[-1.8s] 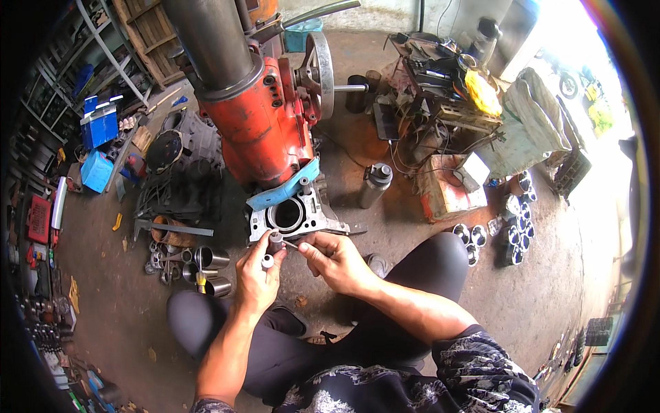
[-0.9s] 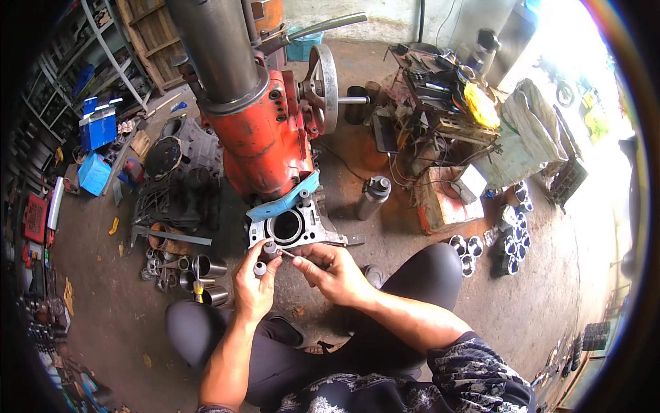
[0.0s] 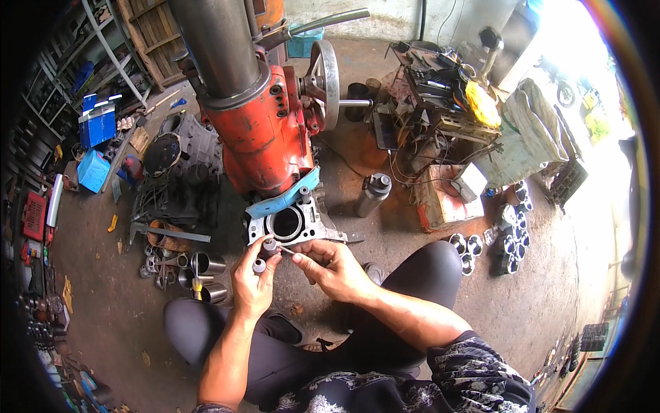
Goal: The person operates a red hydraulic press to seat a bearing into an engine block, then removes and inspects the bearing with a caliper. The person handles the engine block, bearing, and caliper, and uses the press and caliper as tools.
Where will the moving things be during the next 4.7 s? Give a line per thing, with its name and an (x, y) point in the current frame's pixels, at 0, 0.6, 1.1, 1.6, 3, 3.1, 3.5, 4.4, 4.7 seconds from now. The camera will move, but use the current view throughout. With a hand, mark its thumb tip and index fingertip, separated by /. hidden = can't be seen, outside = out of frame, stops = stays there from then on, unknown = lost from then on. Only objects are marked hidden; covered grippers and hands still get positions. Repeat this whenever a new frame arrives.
cylindrical steel tool holder: (268, 249) (268, 249) (266, 247) (266, 246) (267, 245) (269, 245) (273, 247) (277, 266) (279, 265)
thin metal hex key: (289, 251) (290, 251) (289, 249) (290, 249) (291, 248) (290, 249) (291, 248) (292, 267) (296, 267)
left hand: (279, 255)/(270, 237) (279, 255)/(271, 238) (275, 252)/(274, 238) (275, 252)/(274, 239) (276, 250)/(277, 237) (276, 251)/(278, 238) (282, 256)/(276, 238) (282, 275)/(274, 251) (284, 275)/(277, 251)
right hand: (294, 258)/(291, 259) (295, 258)/(292, 259) (294, 256)/(289, 255) (295, 255)/(290, 256) (296, 256)/(291, 254) (297, 257)/(292, 254) (296, 255)/(292, 253) (303, 281)/(297, 264) (299, 273)/(299, 269)

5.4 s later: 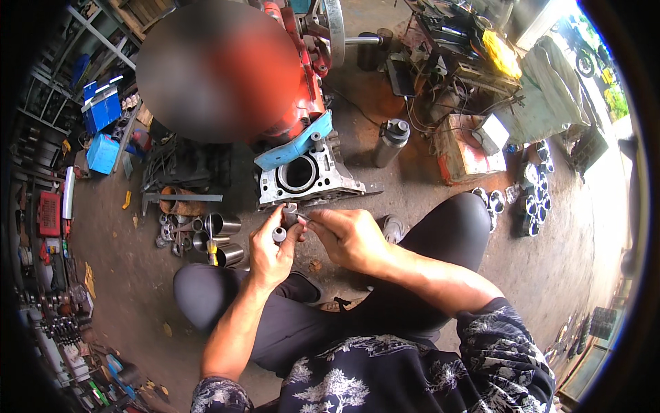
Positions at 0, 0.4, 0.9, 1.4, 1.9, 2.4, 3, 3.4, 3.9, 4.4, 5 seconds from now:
cylindrical steel tool holder: (289, 217) (287, 214) (286, 217) (308, 286) (308, 286) (312, 286) (307, 287) (304, 299) (304, 299) (304, 298) (307, 294)
thin metal hex key: (304, 217) (303, 215) (305, 218) (329, 286) (317, 287) (321, 286) (323, 289) (324, 300) (325, 299) (323, 301) (324, 290)
left hand: (302, 223)/(295, 206) (299, 224)/(290, 202) (293, 225)/(287, 204) (283, 265)/(307, 276) (285, 261)/(306, 275) (289, 262)/(311, 273) (300, 266)/(313, 278) (311, 281)/(314, 296) (309, 281)/(315, 295) (312, 280)/(316, 295) (292, 266)/(303, 278)
right hand: (315, 230)/(311, 217) (309, 217)/(307, 222) (310, 227)/(309, 221) (332, 289)/(331, 294) (320, 291)/(323, 295) (326, 287)/(324, 294) (327, 291)/(330, 298) (329, 302)/(331, 304) (330, 301)/(332, 305) (335, 311)/(329, 303) (327, 297)/(331, 294)

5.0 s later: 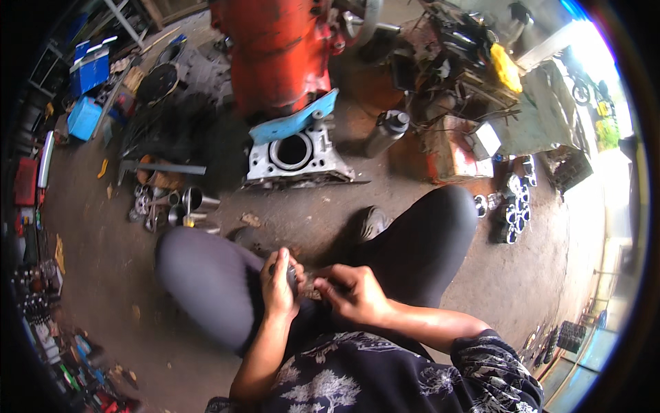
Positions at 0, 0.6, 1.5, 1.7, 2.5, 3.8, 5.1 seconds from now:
cylindrical steel tool holder: (292, 280) (291, 278) (281, 284) (292, 281) (299, 282) (310, 289) (331, 271)
thin metal hex key: (312, 277) (301, 276) (302, 290) (306, 283) (311, 276) (330, 219) hidden
left hand: (278, 248)/(289, 262) (275, 248)/(286, 258) (287, 264)/(287, 282) (283, 254)/(290, 272) (295, 258)/(303, 276) (292, 265)/(309, 275) (349, 281)/(337, 277)
right hand: (316, 284)/(319, 281) (308, 280)/(307, 286) (311, 301)/(308, 292) (319, 294)/(317, 284) (322, 285)/(319, 276) (331, 239)/(329, 242) (517, 75)/(510, 77)

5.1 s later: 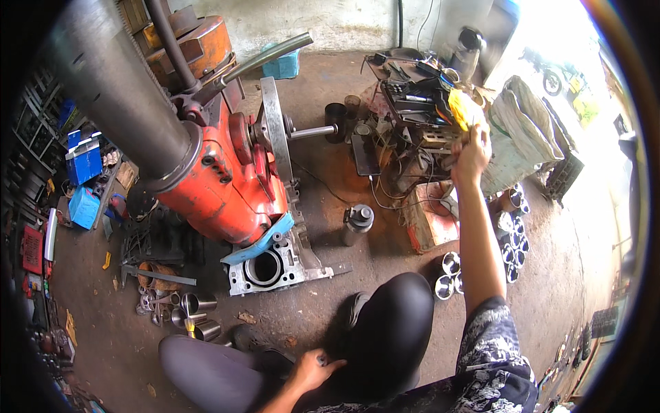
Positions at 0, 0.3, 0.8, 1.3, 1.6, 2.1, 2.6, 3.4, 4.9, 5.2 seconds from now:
cylindrical steel tool holder: (323, 359) (316, 367) (319, 366) (290, 301) (282, 290) (262, 297) stops
thin metal hex key: hidden hidden hidden hidden (297, 252) (261, 266) (270, 267) (285, 282) hidden hidden
left hand: (341, 366)/(330, 364) (327, 368)/(317, 362) (324, 369)/(326, 362) (299, 314)/(296, 294) (290, 301)/(289, 281) (270, 305)/(270, 289) (274, 302)/(274, 286) (271, 304)/(266, 290) stops
right hand: (477, 125)/(470, 130) (446, 89)/(445, 91) (451, 83)/(445, 87) (460, 131)/(448, 136) (293, 274)/(297, 267) (260, 289)/(263, 280) (268, 288)/(272, 278) (268, 294)/(272, 286) stops

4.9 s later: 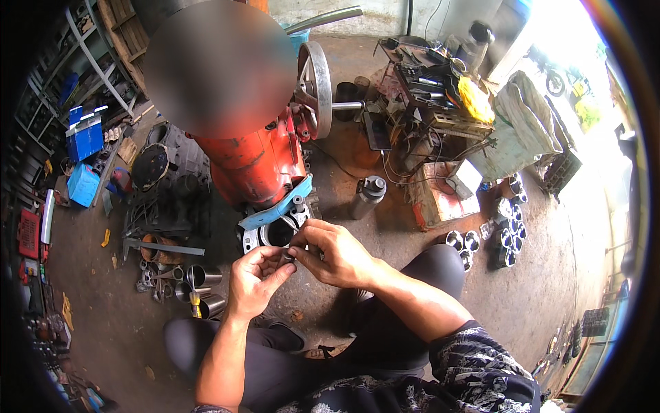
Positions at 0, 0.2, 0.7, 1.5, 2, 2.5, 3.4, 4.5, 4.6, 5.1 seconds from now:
right hand: (295, 254)/(297, 246) (296, 254)/(298, 246) (295, 255)/(298, 250) (299, 263)/(302, 255) stops

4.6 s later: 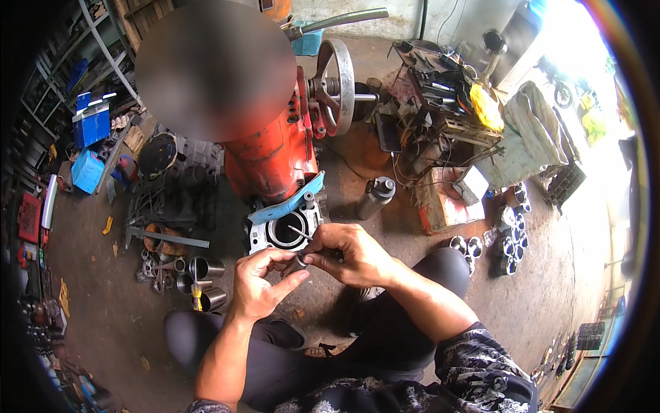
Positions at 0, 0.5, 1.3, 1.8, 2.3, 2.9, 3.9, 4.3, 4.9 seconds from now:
cylindrical steel tool holder: (295, 264) (295, 263) (296, 251) (288, 253) (288, 251) (255, 243) (259, 249) (262, 252) hidden
thin metal hex key: (302, 233) (300, 230) (336, 242) (323, 251) (301, 244) (300, 236) (289, 257) (289, 260) (275, 271)
left hand: (305, 275)/(294, 257) (302, 273)/(297, 258) (296, 261)/(290, 249) (286, 252)/(277, 244) (289, 251)/(278, 243) (259, 241)/(266, 237) (250, 230)/(276, 243) (252, 231)/(278, 239) (253, 251)/(273, 270)
right hand: (308, 262)/(311, 256) (309, 260)/(311, 253) (310, 246)/(305, 242) (298, 270)/(300, 246) (288, 273)/(295, 264) (309, 241)/(298, 233) (292, 265)/(289, 254) (285, 266)/(281, 256) (301, 293)/(282, 270)

